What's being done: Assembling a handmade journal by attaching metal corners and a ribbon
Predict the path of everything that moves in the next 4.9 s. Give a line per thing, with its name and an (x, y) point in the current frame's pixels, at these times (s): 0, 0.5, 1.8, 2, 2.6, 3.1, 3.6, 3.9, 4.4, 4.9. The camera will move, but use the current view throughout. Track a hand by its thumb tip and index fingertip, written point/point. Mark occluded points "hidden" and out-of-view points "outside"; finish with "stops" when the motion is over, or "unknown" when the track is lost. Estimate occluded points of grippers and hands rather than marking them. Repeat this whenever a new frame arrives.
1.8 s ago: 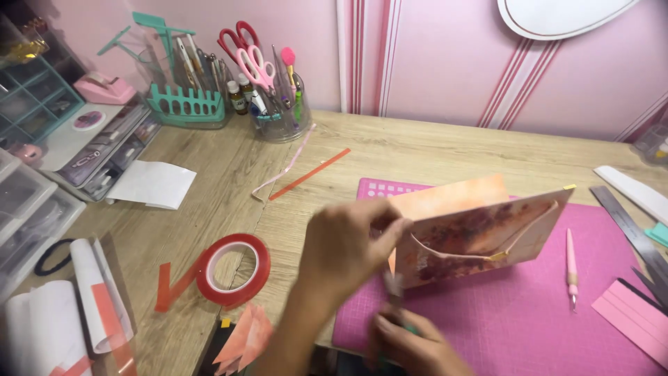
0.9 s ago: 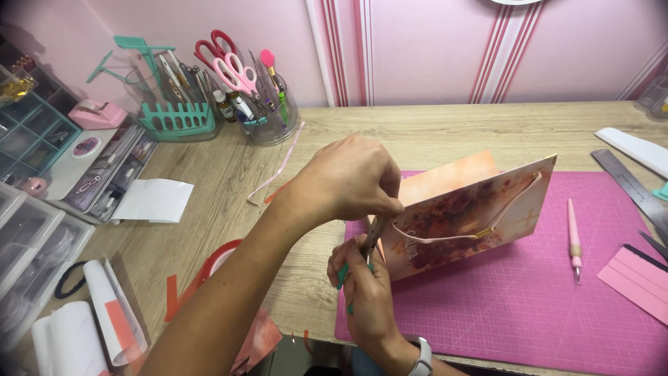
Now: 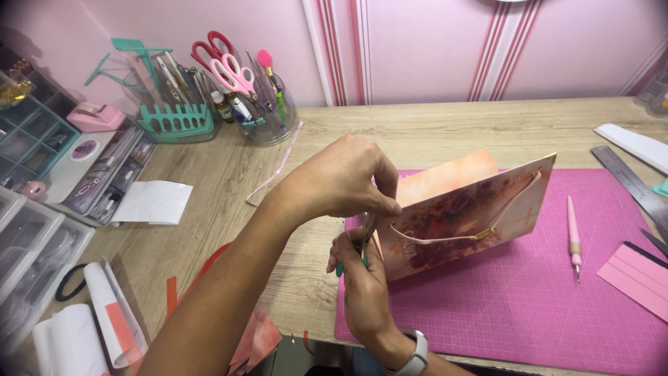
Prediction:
floral journal with lion and lamb cover: (463, 218) (464, 216) (467, 216) (469, 213) (468, 208) (474, 211) (466, 217) (462, 208) (455, 203) (472, 215)
green-handled pliers: (362, 242) (369, 244) (370, 248) (358, 277) (587, 309) stops
left hand: (391, 212)/(385, 212) (393, 212)/(384, 215) (395, 210)/(395, 211) (398, 204)/(396, 205) (397, 223)/(379, 197) (392, 232)/(393, 213) (366, 215)/(371, 218) (375, 215)/(379, 217) (366, 213)/(378, 207) (400, 223)/(395, 226)
right hand: (345, 240)/(343, 246) (354, 234)/(355, 267) (356, 233)/(356, 268) (345, 284)/(335, 266) (573, 311)/(592, 294) (569, 294)/(580, 268) (406, 224)/(420, 225) (405, 220)/(409, 227) (401, 214)/(408, 223) (433, 222)/(440, 218)

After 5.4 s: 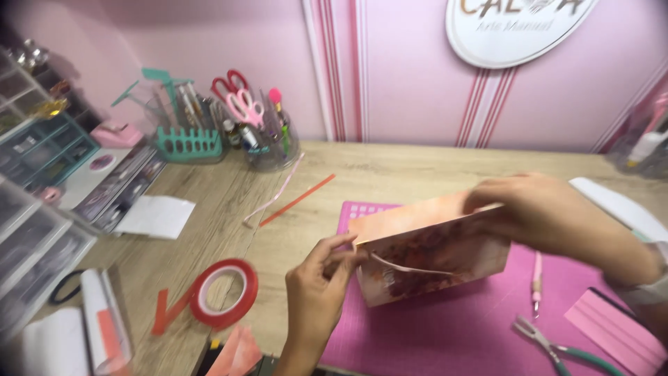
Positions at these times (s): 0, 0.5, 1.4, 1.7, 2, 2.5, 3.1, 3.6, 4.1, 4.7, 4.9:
floral journal with lion and lamb cover: (433, 251) (420, 241) (418, 249) (428, 250) (424, 258) (406, 244) (450, 264) (438, 269) (422, 276) (418, 236) (407, 240)
left hand: (366, 255)/(358, 236) (358, 241)/(329, 220) (376, 257)/(341, 212) (402, 266)/(396, 252) (470, 329)/(479, 319) (405, 264)/(393, 224) (483, 283)/(428, 244) unknown
right hand: (470, 226)/(466, 218) (447, 214)/(455, 197) (471, 218)/(467, 164) (475, 228)/(455, 201) (457, 259)/(456, 245) (454, 280)/(456, 215) (487, 276)/(472, 240) (513, 325)/(505, 332) (436, 307)/(441, 302) (456, 245)/(435, 242) (435, 258)/(431, 250)

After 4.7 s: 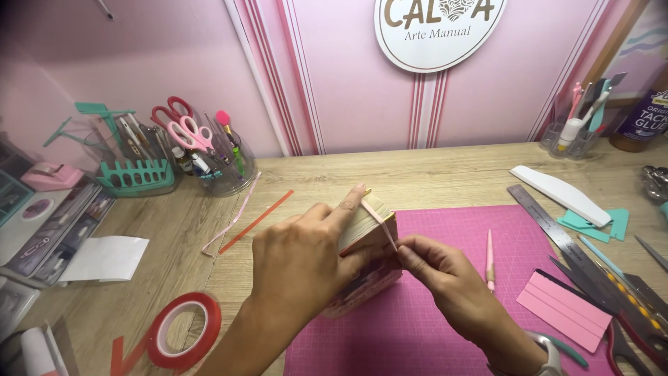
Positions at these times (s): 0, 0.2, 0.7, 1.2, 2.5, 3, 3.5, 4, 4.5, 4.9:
floral journal with lion and lamb cover: (360, 251) (350, 256) (302, 270) (289, 286) (363, 222) (391, 233) (390, 233) (377, 253) (380, 255) (372, 257)
left hand: (386, 254)/(361, 185) (365, 255)/(348, 187) (280, 285)/(250, 223) (250, 313)/(211, 250) (318, 242)/(285, 210) (334, 253)/(325, 220) (346, 255)/(330, 214) (364, 194)/(361, 201) (327, 187)/(302, 173) (354, 262)/(319, 236)
right hand: (399, 254)/(380, 253) (381, 270)/(377, 261) (374, 295)/(376, 284) (373, 261)/(372, 252) (421, 213)/(410, 179) (451, 227)/(441, 194) (449, 225)/(441, 192) (421, 290)/(415, 268) (411, 235)/(411, 211) (384, 243)/(390, 208)

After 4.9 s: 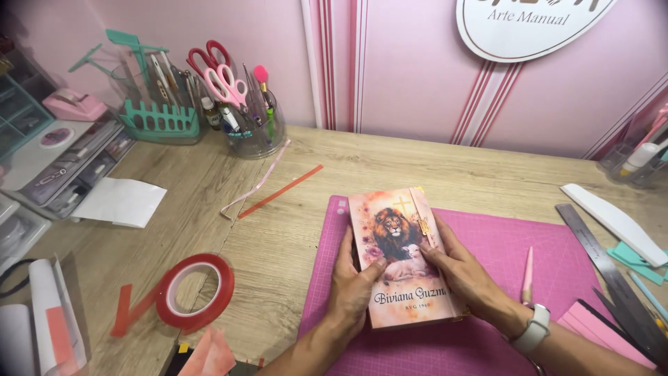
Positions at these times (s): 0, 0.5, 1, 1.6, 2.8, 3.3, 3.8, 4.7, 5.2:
floral journal with lion and lamb cover: (404, 258) (406, 255) (439, 242) (441, 214) (426, 206) (436, 212) (429, 205) (438, 211) (444, 218)
left hand: (386, 261)/(349, 224) (386, 239)/(354, 222) (426, 221)/(400, 201) (429, 194)/(410, 164) (406, 187)/(387, 166) (425, 193)/(402, 162) (414, 183)/(394, 163) (432, 210)/(413, 173) (440, 230)/(422, 201)
right hand: (423, 247)/(432, 209) (430, 266)/(439, 227) (468, 248)/(478, 192) (496, 200)/(454, 206) (456, 278)/(464, 199) (474, 143)/(475, 108) (478, 157)/(463, 140) (473, 189)/(464, 200) (487, 226)/(495, 180)

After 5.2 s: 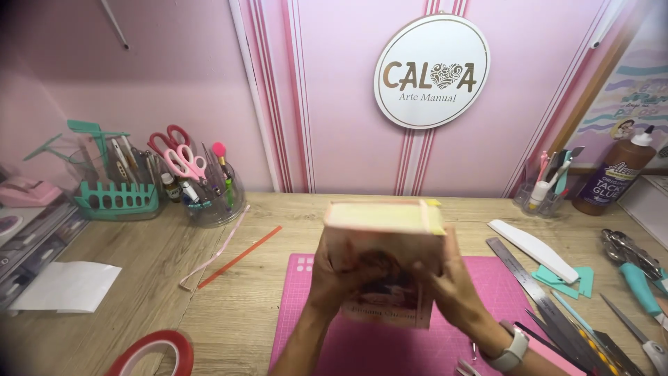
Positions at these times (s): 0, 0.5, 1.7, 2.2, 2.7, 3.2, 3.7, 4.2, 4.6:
floral journal with lion and lamb cover: (384, 261) (400, 268) (405, 275) (405, 279) (401, 261) (411, 276) (410, 268) (402, 260) (400, 275)
left hand: (382, 272)/(365, 248) (401, 278)/(371, 242) (390, 280)/(362, 244) (363, 289)/(357, 219) (337, 233)/(336, 247) (326, 267)/(341, 224) (348, 255)/(351, 242) (340, 255)/(352, 234) (399, 318)/(362, 255)
right hand: (414, 262)/(420, 224) (415, 270)/(414, 251) (417, 285)/(432, 238) (418, 286)/(434, 249) (421, 290)/(432, 248) (451, 283)/(433, 246) (444, 276)/(425, 272) (411, 279)/(428, 247) (431, 317)/(457, 232)

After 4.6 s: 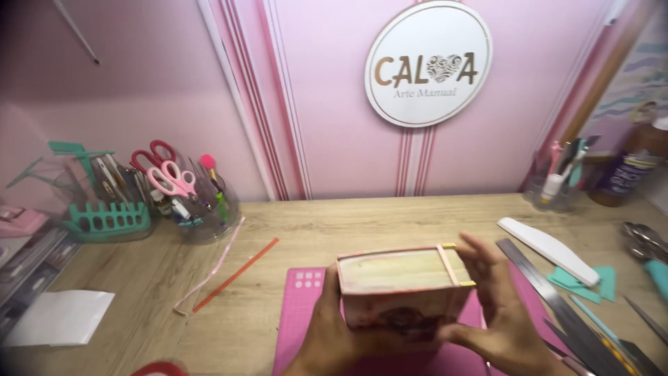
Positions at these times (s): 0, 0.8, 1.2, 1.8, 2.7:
floral journal with lion and lamb cover: (404, 290) (405, 294) (423, 312) (353, 292) (373, 300)
left hand: (404, 343)/(362, 267) (408, 329)/(355, 318) (409, 357)/(365, 332) (333, 270)/(333, 248) (369, 301)/(321, 256)
right hand: (440, 337)/(467, 238) (477, 303)/(477, 306) (504, 234)/(506, 236) (459, 312)/(445, 288) (405, 329)/(407, 283)

